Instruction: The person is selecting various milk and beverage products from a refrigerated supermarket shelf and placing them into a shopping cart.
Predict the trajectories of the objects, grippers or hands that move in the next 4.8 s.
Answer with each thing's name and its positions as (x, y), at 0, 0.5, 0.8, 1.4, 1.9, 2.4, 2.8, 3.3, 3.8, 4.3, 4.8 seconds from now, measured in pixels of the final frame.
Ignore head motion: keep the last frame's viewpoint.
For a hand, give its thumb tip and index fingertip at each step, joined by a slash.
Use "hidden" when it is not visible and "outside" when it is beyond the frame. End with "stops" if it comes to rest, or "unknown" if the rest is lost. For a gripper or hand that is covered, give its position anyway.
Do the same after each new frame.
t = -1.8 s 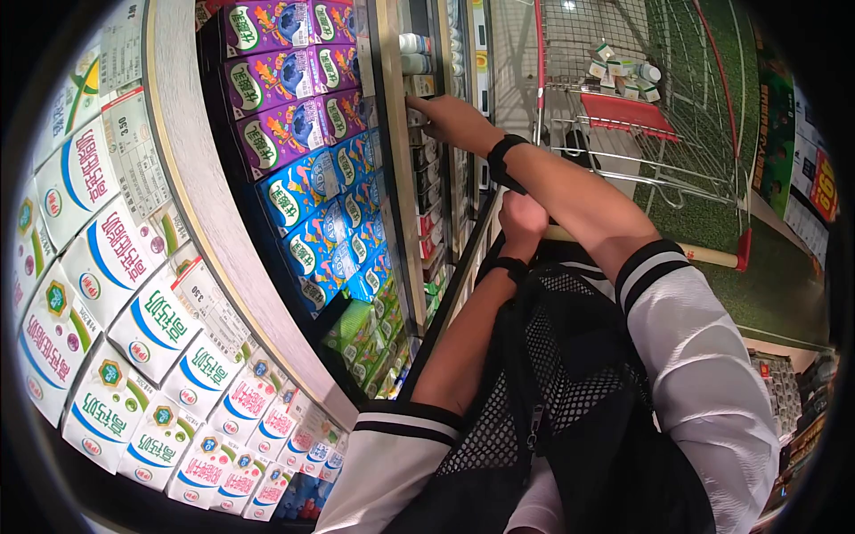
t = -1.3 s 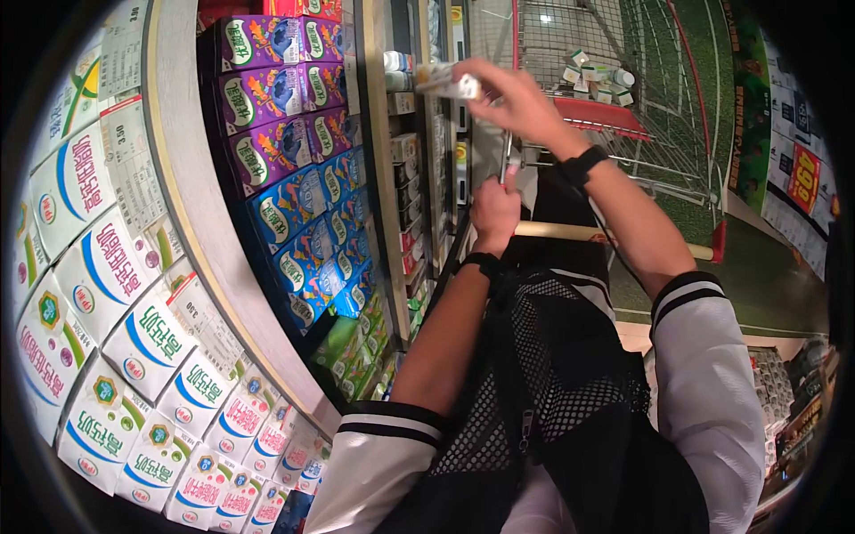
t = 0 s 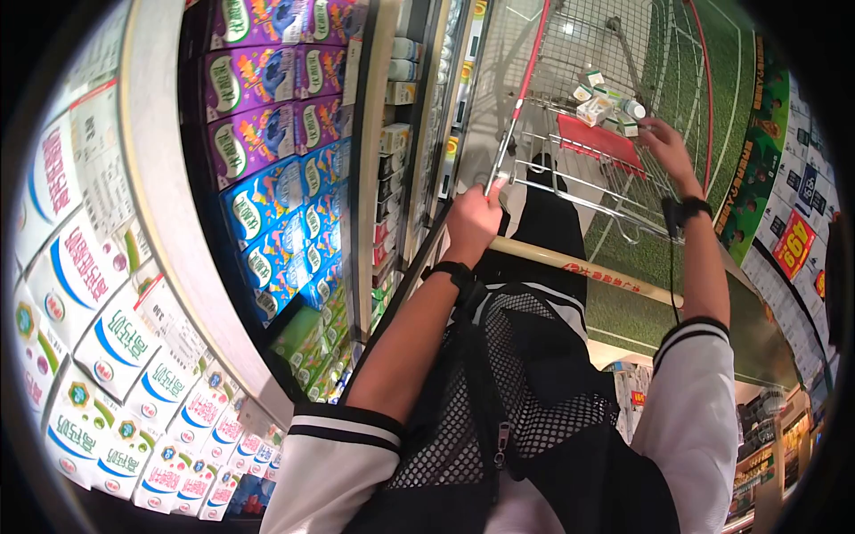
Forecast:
red-trimmed wire shopping cart: (601, 127) (602, 128) (605, 140) (584, 158) (587, 171) (585, 182) (590, 186) (585, 180) (586, 177) stops
left hand: (501, 181)/(487, 202) (500, 184)/(486, 204) (493, 205)/(481, 217) (464, 235)/(463, 237) (467, 255)/(461, 260) (469, 247)/(462, 257) (475, 249)/(466, 259) (479, 266)/(469, 248) (482, 271)/(469, 245) (472, 263)/(470, 249) (436, 243)/(453, 237)
right hand: (642, 132)/(639, 121) (695, 255)/(697, 253) (679, 273)/(677, 279) (653, 289)/(651, 298) (656, 299)/(656, 307) (667, 309)/(682, 302) (449, 216)/(445, 207) (377, 191)/(398, 175) (377, 194)/(396, 189) (384, 190)/(396, 177) (392, 195)/(393, 182)

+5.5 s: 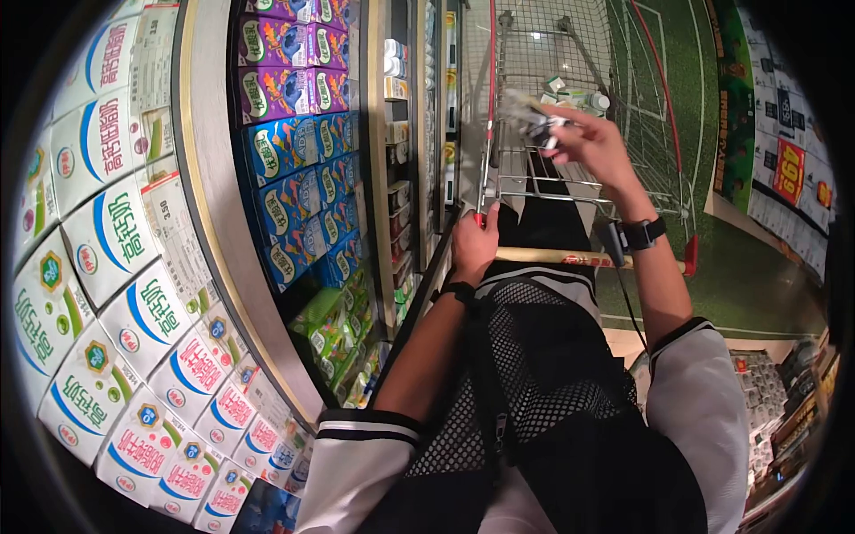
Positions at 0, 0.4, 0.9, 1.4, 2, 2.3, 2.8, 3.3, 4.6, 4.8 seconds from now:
red-trimmed wire shopping cart: (584, 113) (577, 123) (572, 126) (570, 122) (596, 141) (607, 164) (594, 216) (573, 265) (566, 262) (565, 259)
black and white milk carton: (530, 120) (594, 121) (570, 121) stops
left hand: (496, 205)/(482, 226) (496, 206)/(482, 230) (495, 206)/(483, 227) (488, 216)/(481, 221) (482, 230)/(471, 228) (479, 245)/(468, 244) (496, 308)/(498, 306) (500, 343)/(496, 339) (493, 349)/(490, 353) (493, 347)/(491, 352)
right hand: (554, 129)/(545, 109) (589, 118)/(590, 107) (624, 115)/(619, 113) (674, 238)/(695, 231) (676, 232)/(675, 235) (674, 239)/(675, 244) (668, 286)/(670, 284) (661, 319)/(675, 311) (417, 267)/(427, 253) (390, 246)/(409, 224)

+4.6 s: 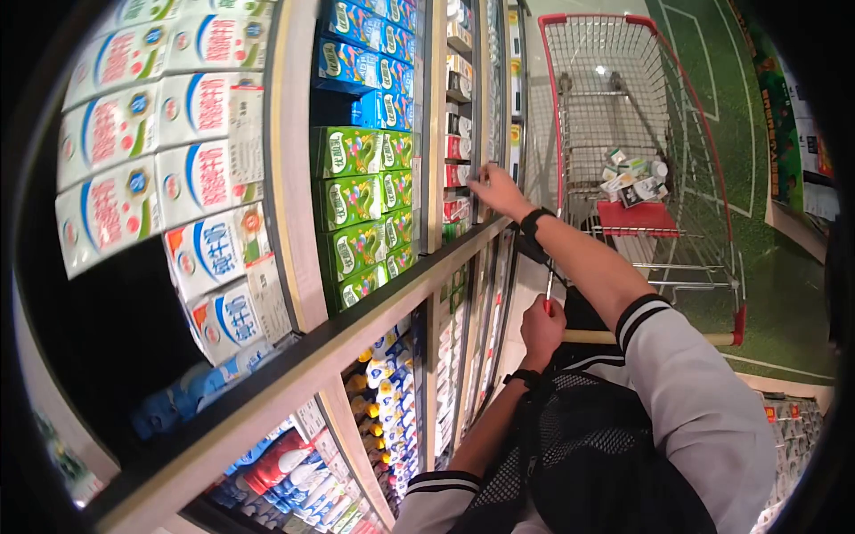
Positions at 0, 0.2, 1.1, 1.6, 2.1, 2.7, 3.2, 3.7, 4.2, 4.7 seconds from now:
red-trimmed wire shopping cart: (631, 187) (629, 188) (630, 192) (633, 197) (632, 194) (625, 198) (625, 208) (624, 245) (629, 268) (634, 286)
red and white milk carton: (458, 147) (455, 148) (463, 153) (606, 130) (591, 190) (583, 198) (558, 228) stops
left hand: (551, 301)/(547, 310) (551, 299)/(548, 308) (553, 299)/(549, 305) (553, 298)/(548, 308) (552, 298)/(547, 309) (551, 299)/(546, 308) (554, 302)/(550, 305) (549, 311)/(544, 310) (532, 337)/(530, 336) (524, 361)/(530, 365)
right hand: (471, 192)/(483, 185) (445, 166)/(467, 154) (450, 158)/(463, 167) (596, 134)/(601, 131) (586, 197)/(593, 186) (580, 198)/(587, 196) (601, 248)/(607, 236) (637, 318)/(640, 308) (636, 342)/(628, 333) (627, 363)/(623, 356)

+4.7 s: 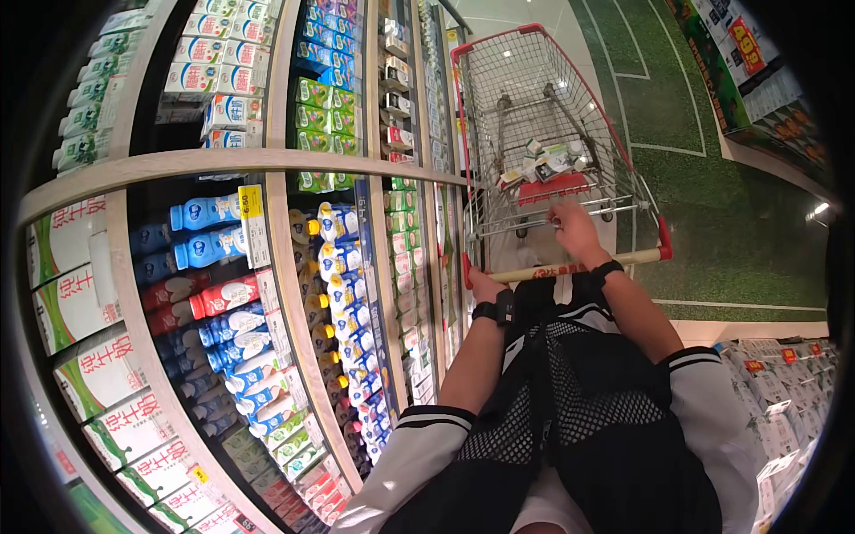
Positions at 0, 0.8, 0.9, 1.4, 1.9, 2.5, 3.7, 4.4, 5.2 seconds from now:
red-trimmed wire shopping cart: (545, 160) (513, 180) (512, 179) (525, 170) (507, 171) (515, 171) (522, 180) stops
green milk carton: (402, 184) (402, 184) (402, 184) (398, 197) (401, 200) (446, 181) (548, 172) stops
pale pink and white milk carton: hidden hidden hidden hidden hidden (386, 225) (386, 225) (395, 251) (397, 260)
left hand: (475, 266)/(483, 271) (451, 279)/(470, 286) (452, 279)/(471, 284) (470, 271)/(484, 272) (461, 263)/(472, 264) (460, 263)/(471, 264) (454, 258)/(464, 259) (462, 268)/(468, 266) (460, 269)/(466, 267)
right hand: (562, 226)/(554, 218) (441, 225)/(436, 218) (423, 222)/(416, 212) (399, 208)/(399, 201) (394, 205)/(393, 197) (439, 186)/(441, 166) (434, 180)/(430, 170) (389, 267)/(404, 259) (392, 276)/(404, 273)

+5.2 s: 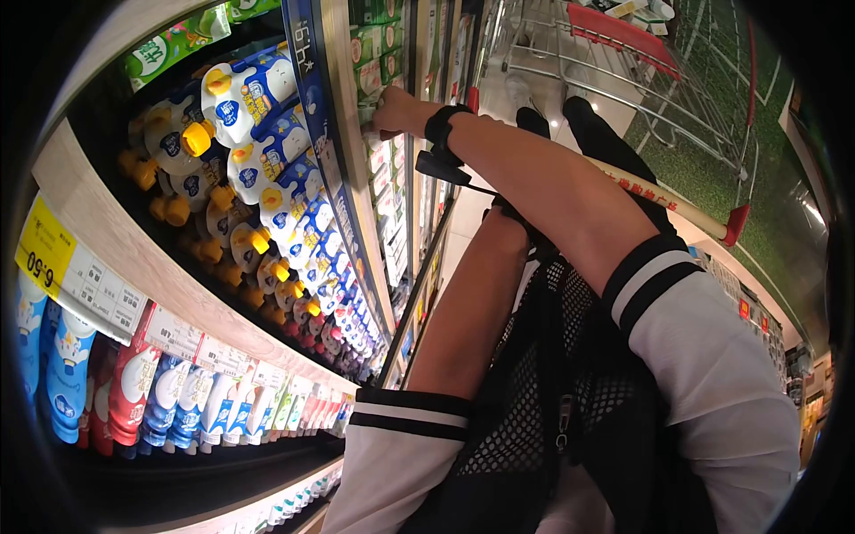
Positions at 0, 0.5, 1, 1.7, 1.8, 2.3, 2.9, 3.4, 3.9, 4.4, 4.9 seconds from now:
red-trimmed wire shopping cart: (623, 43) (626, 46) (638, 32) (626, 29) (620, 26) (634, 41) (605, 134) (547, 205) (551, 232) (557, 272) (546, 263)
pale pink and white milk carton: (373, 117) (381, 111) (477, 70) (610, 11) (603, 10) (543, 181) stops
left hand: (484, 142)/(491, 135) (484, 137)/(490, 128) (479, 101)/(482, 92) (470, 109)/(486, 115) (469, 107)/(482, 110) (473, 105)/(477, 101) (512, 176)/(522, 171) (466, 236)/(474, 229) (459, 248)/(470, 245) (491, 301)/(483, 300) (488, 291)/(477, 284)
right hand: (360, 135)/(378, 123) (376, 124)/(373, 96) (501, 91)/(472, 46) (620, 22)/(614, 1) (622, 19)/(617, 4) (677, 122)/(672, 91) (676, 193)/(680, 167) (593, 258)/(604, 245) (578, 273)/(588, 261) (564, 297)/(569, 288) (551, 312)/(556, 305)

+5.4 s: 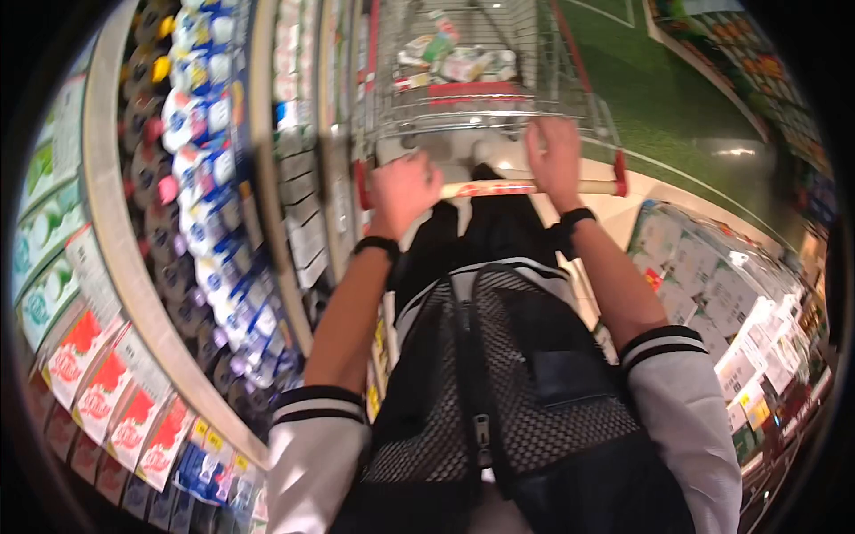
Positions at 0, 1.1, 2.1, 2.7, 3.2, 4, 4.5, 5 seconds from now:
red-trimmed wire shopping cart: (474, 73) (468, 83) (470, 78) (464, 62) (454, 66) (456, 79) (445, 82) (470, 82)
white and green milk carton: (293, 144) (293, 144) (297, 133) (492, 70) (454, 67) (481, 67) stops
white milk carton: (297, 168) (297, 168) (297, 168) (297, 168) (297, 168) (299, 198) (301, 208) (316, 187)
left hand: (433, 166)/(422, 169) (441, 202)/(430, 176) (439, 192)/(428, 183) (436, 175)/(426, 173) (437, 174)/(426, 172) (452, 184)/(441, 177) (437, 182)/(429, 180) (453, 195)/(443, 185)
right hand: (530, 137)/(534, 135) (310, 167)/(297, 138) (292, 150)/(301, 112) (493, 78)/(494, 58) (444, 68)/(448, 59) (290, 205)/(307, 202) (281, 207)/(304, 208) (305, 174)/(319, 194)

